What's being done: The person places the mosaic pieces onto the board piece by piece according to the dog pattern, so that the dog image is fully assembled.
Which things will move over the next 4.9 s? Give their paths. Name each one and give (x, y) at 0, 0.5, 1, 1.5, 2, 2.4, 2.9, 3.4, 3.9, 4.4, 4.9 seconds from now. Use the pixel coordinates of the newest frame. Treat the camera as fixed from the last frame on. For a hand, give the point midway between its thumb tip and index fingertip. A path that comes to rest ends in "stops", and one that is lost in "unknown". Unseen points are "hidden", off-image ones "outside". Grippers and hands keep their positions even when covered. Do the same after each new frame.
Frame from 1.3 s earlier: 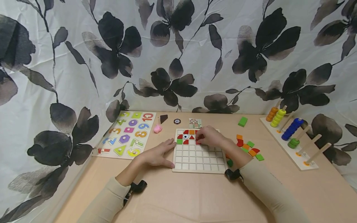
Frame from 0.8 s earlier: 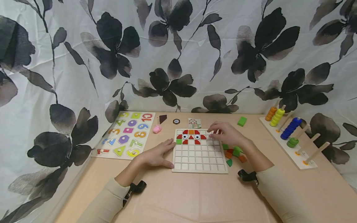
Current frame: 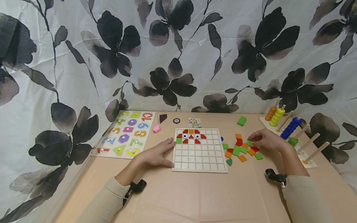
green square tile: (249, 143) (246, 136) (214, 135) (204, 141) stops
red quarter-circle tile: (255, 149) (255, 149) (255, 149) (255, 149) (255, 149) (255, 149) (255, 149) (253, 145) (224, 130) (183, 141) (179, 146)
right hand: (250, 143) (246, 135) (214, 133) (203, 140) (202, 143) (221, 136) (254, 148) (253, 145) (222, 130) (182, 143) (178, 147)

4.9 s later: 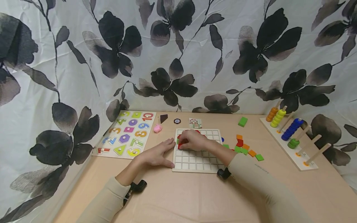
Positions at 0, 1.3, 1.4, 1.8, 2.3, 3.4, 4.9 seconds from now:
red quarter-circle tile: (239, 145) (239, 145) (239, 145) (238, 144) (219, 137) (186, 146) (186, 147)
right hand: (178, 148) (231, 139) (235, 142) (239, 145) (218, 137) (183, 147) (235, 132)

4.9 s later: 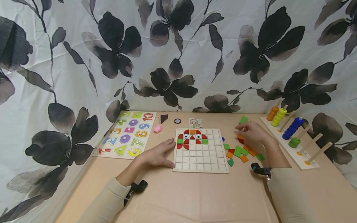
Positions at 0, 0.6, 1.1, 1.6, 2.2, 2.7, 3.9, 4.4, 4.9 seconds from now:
orange square tile: (240, 137) (238, 135) (206, 134) (192, 145) stops
red quarter-circle tile: (242, 141) (242, 141) (242, 141) (242, 141) (242, 141) (242, 141) (217, 133) (198, 146) (198, 147)
right hand: (235, 131) (236, 134) (205, 133) (191, 145) (191, 148) (220, 128) (217, 133) (198, 146) (196, 148)

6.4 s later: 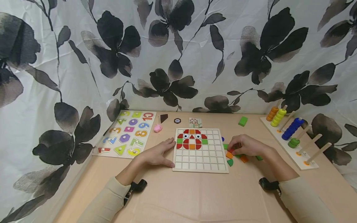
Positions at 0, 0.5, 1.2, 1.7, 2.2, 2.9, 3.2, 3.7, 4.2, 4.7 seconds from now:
red quarter-circle tile: (230, 150) (220, 141) (205, 143) (205, 145) stops
green square tile: (238, 149) (238, 149) (238, 149) (238, 149) (238, 149) (238, 149) (238, 149) (236, 150) (236, 151) (216, 142)
right hand: (230, 153) (219, 143) (204, 144) (203, 147) (203, 148) (219, 138) (234, 147) (236, 151) (235, 151) (216, 141)

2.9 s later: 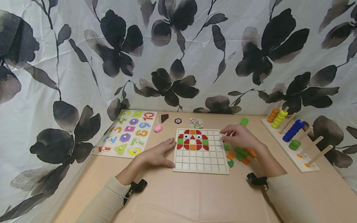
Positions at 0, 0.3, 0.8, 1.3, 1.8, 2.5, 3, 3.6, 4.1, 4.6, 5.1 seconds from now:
green square tile: (238, 149) (238, 149) (237, 151) (237, 151) (217, 142) (192, 153) stops
orange square tile: (248, 149) (248, 149) (248, 149) (248, 149) (248, 149) (248, 149) (248, 149) (248, 149) (248, 149) (248, 147) (220, 137)
right hand: (221, 138) (235, 147) (237, 151) (236, 151) (217, 141) (190, 154) (190, 154) (231, 138) (247, 150) (247, 147) (220, 137)

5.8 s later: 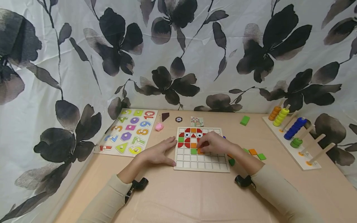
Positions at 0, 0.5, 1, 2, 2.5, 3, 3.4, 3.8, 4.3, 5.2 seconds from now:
orange square tile: (253, 152) (253, 152) (253, 152) (252, 147) (235, 136) (210, 147) (207, 150) stops
right hand: (198, 151) (198, 153) (226, 144) (251, 148) (235, 136) (209, 146) (205, 150) (204, 152) (205, 153) (231, 162)

